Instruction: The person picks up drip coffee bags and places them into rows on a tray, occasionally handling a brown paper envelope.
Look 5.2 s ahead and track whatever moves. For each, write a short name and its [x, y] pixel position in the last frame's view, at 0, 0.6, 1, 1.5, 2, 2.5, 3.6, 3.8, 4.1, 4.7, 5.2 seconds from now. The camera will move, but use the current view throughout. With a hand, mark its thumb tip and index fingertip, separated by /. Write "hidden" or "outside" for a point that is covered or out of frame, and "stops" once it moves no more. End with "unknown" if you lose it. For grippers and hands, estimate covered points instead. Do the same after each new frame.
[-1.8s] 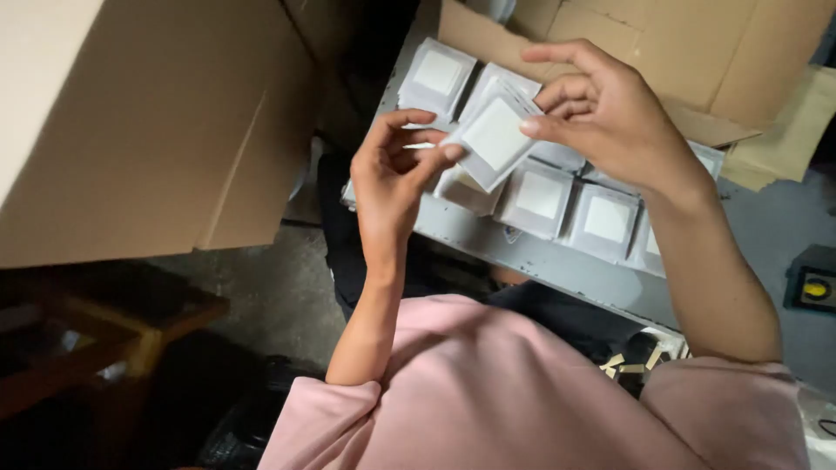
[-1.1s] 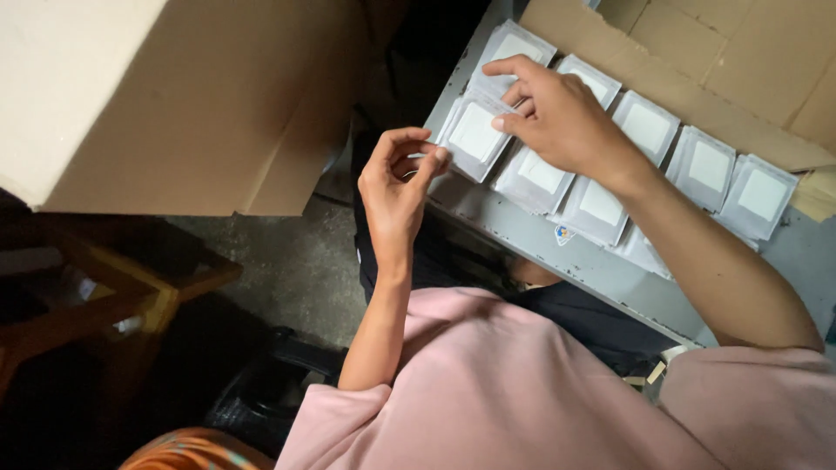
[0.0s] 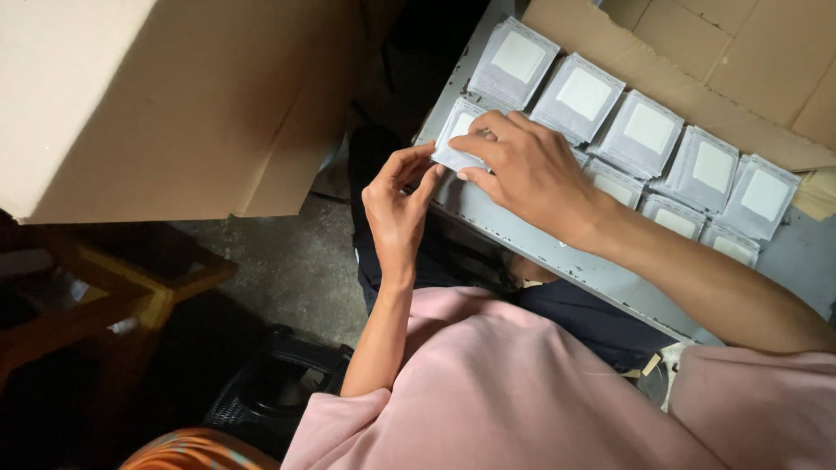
white drip coffee bag: [462, 136] [469, 132] [493, 139] stops
left hand: [442, 166]/[432, 148] [441, 171]/[437, 134] [458, 127]/[499, 75] outside outside outside outside outside outside outside outside
right hand: [463, 173]/[458, 151] [463, 173]/[468, 148] [609, 89]/[618, 49] [766, 28]/[773, 13] outside outside outside outside outside outside outside

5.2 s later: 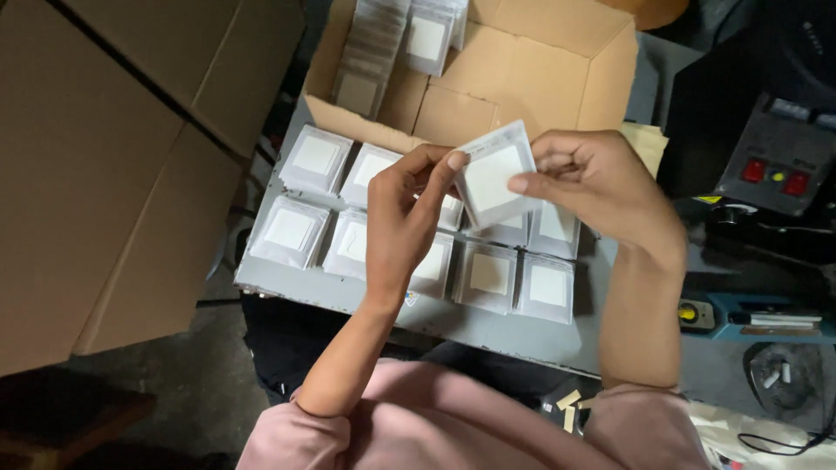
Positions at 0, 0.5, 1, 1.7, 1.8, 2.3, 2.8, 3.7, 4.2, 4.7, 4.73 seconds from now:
white drip coffee bag: [496, 176] [474, 189] [465, 190] [454, 178] [447, 175] [457, 174] [457, 185] [456, 195] [420, 160] [355, 187] [349, 193]
left hand: [458, 151]/[473, 170] [454, 199]/[432, 156] [457, 195]/[434, 169] [445, 179]/[418, 158] [437, 177]/[407, 154] [446, 188]/[417, 138] [458, 188]/[426, 160] [406, 226]/[401, 207] [314, 203]/[318, 201] [237, 222]/[230, 211] [234, 224]/[228, 214]
right hand: [510, 186]/[510, 174] [498, 184]/[496, 132] [490, 179]/[492, 121] [484, 171]/[489, 183] [477, 190]/[486, 197] [510, 163]/[481, 173] [485, 202]/[478, 128] [449, 215]/[445, 197] [398, 194]/[409, 204] [307, 224]/[332, 201] [301, 227]/[318, 210]

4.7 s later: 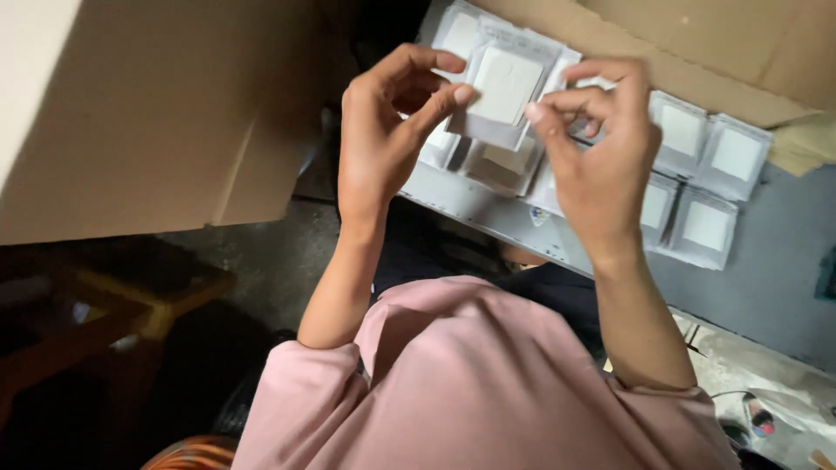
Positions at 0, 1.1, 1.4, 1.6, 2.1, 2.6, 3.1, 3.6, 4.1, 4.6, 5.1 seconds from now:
white drip coffee bag: [504, 85] [425, 122] [426, 121] [447, 123] stops
white drip coffee bag: outside outside outside outside outside outside outside outside outside [778, 45] [780, 70]
left hand: [472, 87]/[462, 75] [402, 99]/[397, 94] [405, 100]/[392, 83] [407, 61]/[391, 43] outside outside outside outside outside outside outside
right hand: [532, 104]/[568, 82] [418, 163]/[430, 127] [417, 161]/[429, 126] [458, 161]/[470, 124] [714, 47]/[717, 24] outside outside outside outside outside outside

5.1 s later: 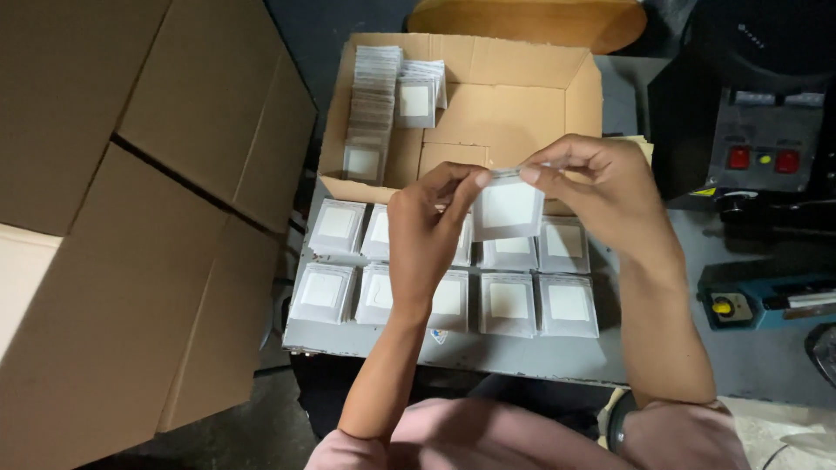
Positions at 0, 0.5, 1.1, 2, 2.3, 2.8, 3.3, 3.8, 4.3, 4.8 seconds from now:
white drip coffee bag: [508, 205] [505, 208] [499, 211] [496, 180] [462, 202] [437, 198] [450, 188] [470, 175] [458, 189] [458, 213]
left hand: [489, 170]/[489, 173] [512, 208]/[497, 207] [500, 211]/[488, 213] [480, 210]/[463, 182] [447, 193]/[446, 200] [414, 191]/[414, 205] [442, 202]/[440, 199] [451, 216]/[458, 210] [448, 210]/[448, 198] [457, 222]/[448, 208]
right hand: [525, 173]/[522, 171] [511, 175]/[511, 161] [517, 178]/[515, 178] [511, 169]/[508, 165] [451, 219]/[455, 216] [474, 226]/[473, 229] [471, 188]/[474, 197] [484, 170]/[481, 166] [471, 188]/[483, 186] [466, 206]/[470, 185]

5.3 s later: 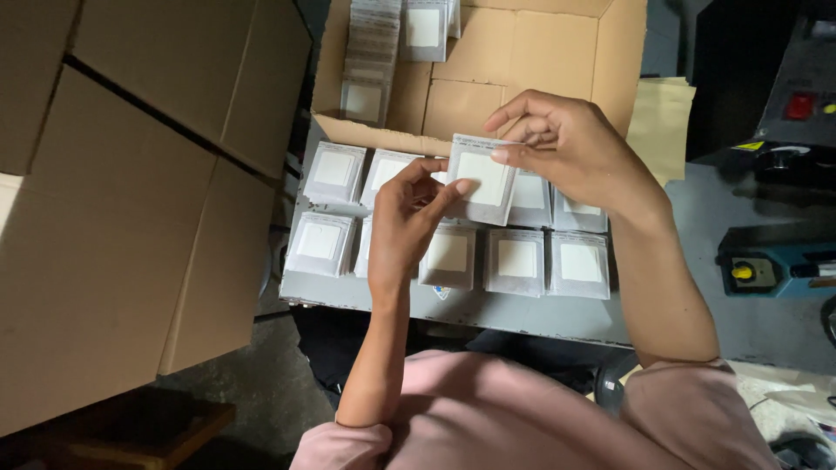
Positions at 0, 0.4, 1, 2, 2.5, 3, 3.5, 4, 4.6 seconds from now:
white drip coffee bag: [481, 179] [480, 188] [451, 203] [401, 190] [309, 203] [299, 194] [299, 186] [292, 191] [324, 190]
left hand: [473, 182]/[462, 167] [472, 194]/[457, 180] [412, 206]/[444, 198] [251, 245]/[243, 222] [238, 244]/[229, 225] [276, 214]/[275, 200] [269, 194]/[281, 183] [269, 189]/[266, 163] [354, 95]/[360, 73]
right hand: [497, 156]/[489, 128] [494, 164]/[487, 148] [464, 207]/[454, 186] [409, 200]/[421, 153] [322, 204]/[313, 184] [315, 190]/[313, 181] [305, 217]/[296, 196] [299, 205]/[297, 188] [431, 74]/[427, 71]

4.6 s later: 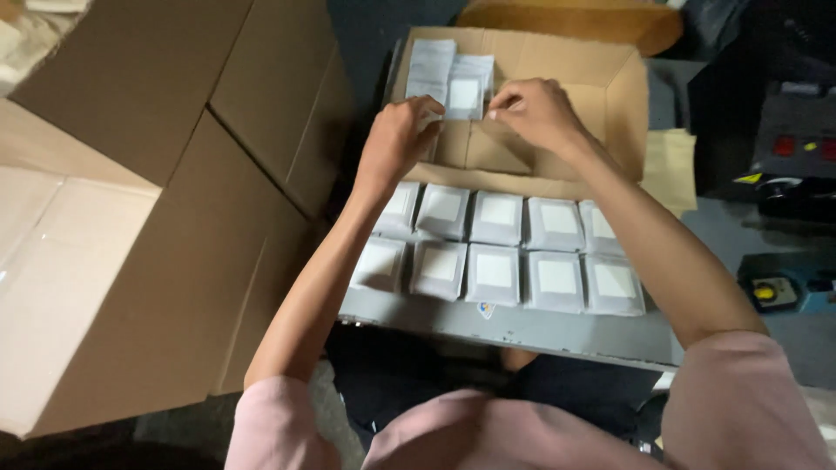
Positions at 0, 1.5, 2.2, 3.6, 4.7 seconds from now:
white drip coffee bag: [464, 95] [483, 93] [566, 113] [603, 113] [571, 103]
left hand: [435, 128]/[441, 112] [442, 86]/[449, 79] [534, 102]/[535, 96] [568, 143]/[558, 135] [535, 107]/[523, 112]
right hand: [493, 115]/[489, 113] [486, 101]/[493, 87] [558, 105]/[562, 105] [569, 115]/[568, 108] [554, 150]/[558, 154]

